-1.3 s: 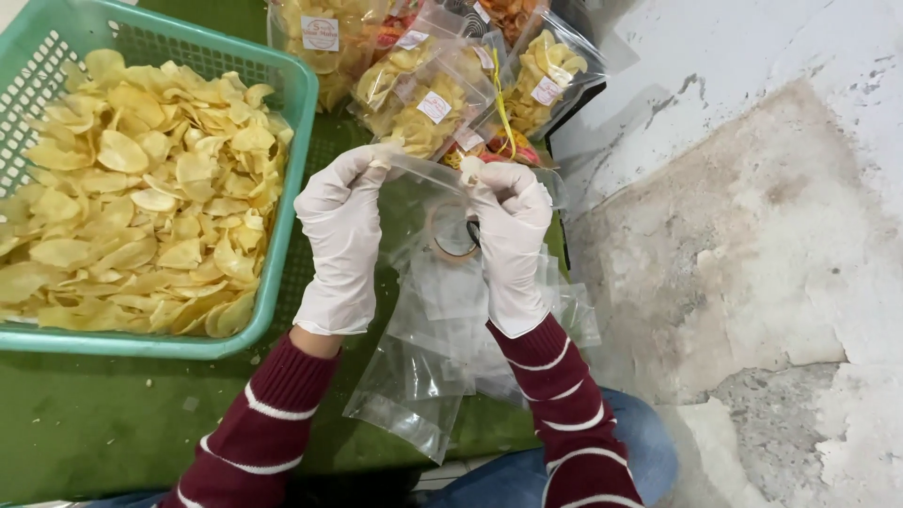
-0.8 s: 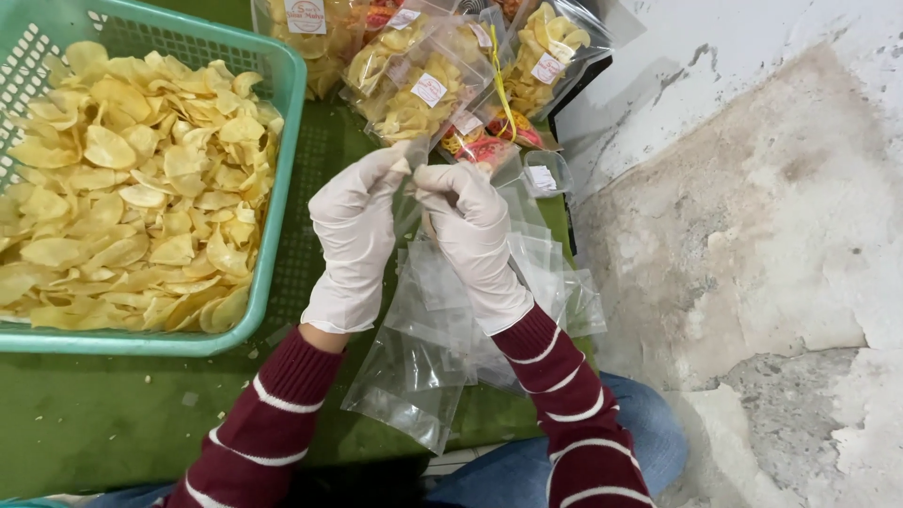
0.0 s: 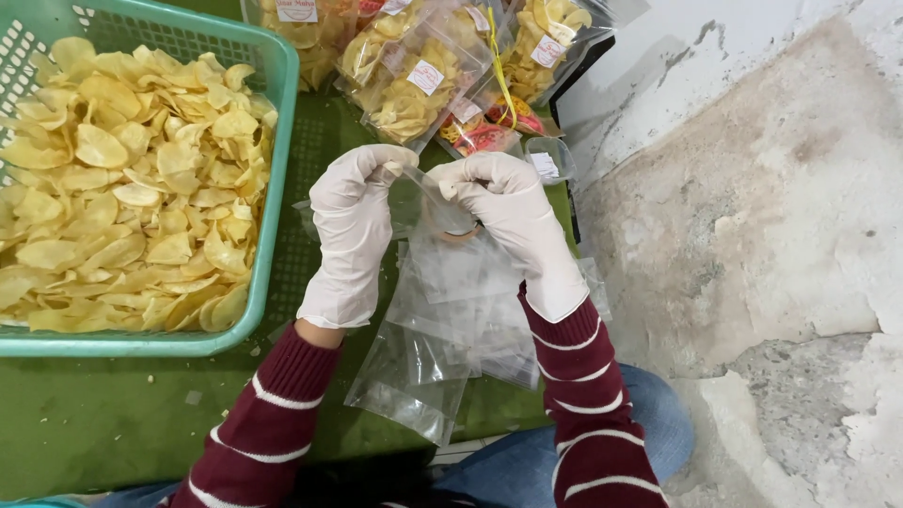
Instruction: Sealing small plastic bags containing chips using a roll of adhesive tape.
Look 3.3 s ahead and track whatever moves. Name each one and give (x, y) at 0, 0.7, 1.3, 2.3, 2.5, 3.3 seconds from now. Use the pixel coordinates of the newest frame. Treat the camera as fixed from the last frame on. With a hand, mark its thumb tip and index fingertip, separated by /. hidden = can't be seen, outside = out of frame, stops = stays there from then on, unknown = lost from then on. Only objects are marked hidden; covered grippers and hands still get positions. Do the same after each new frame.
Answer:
empty clear plastic bag: (399, 202) (397, 195) (385, 152) (356, 108) (376, 102) (381, 147)
left hand: (409, 152)/(416, 161) (413, 159)/(419, 166) (448, 180)/(433, 173) (426, 125)/(416, 153) (426, 129)/(411, 160) (444, 151)/(440, 171)
right hand: (436, 187)/(434, 181) (427, 185)/(418, 177) (444, 173)/(433, 168) (442, 135)/(453, 79) (443, 148)/(434, 116) (447, 136)/(442, 139)

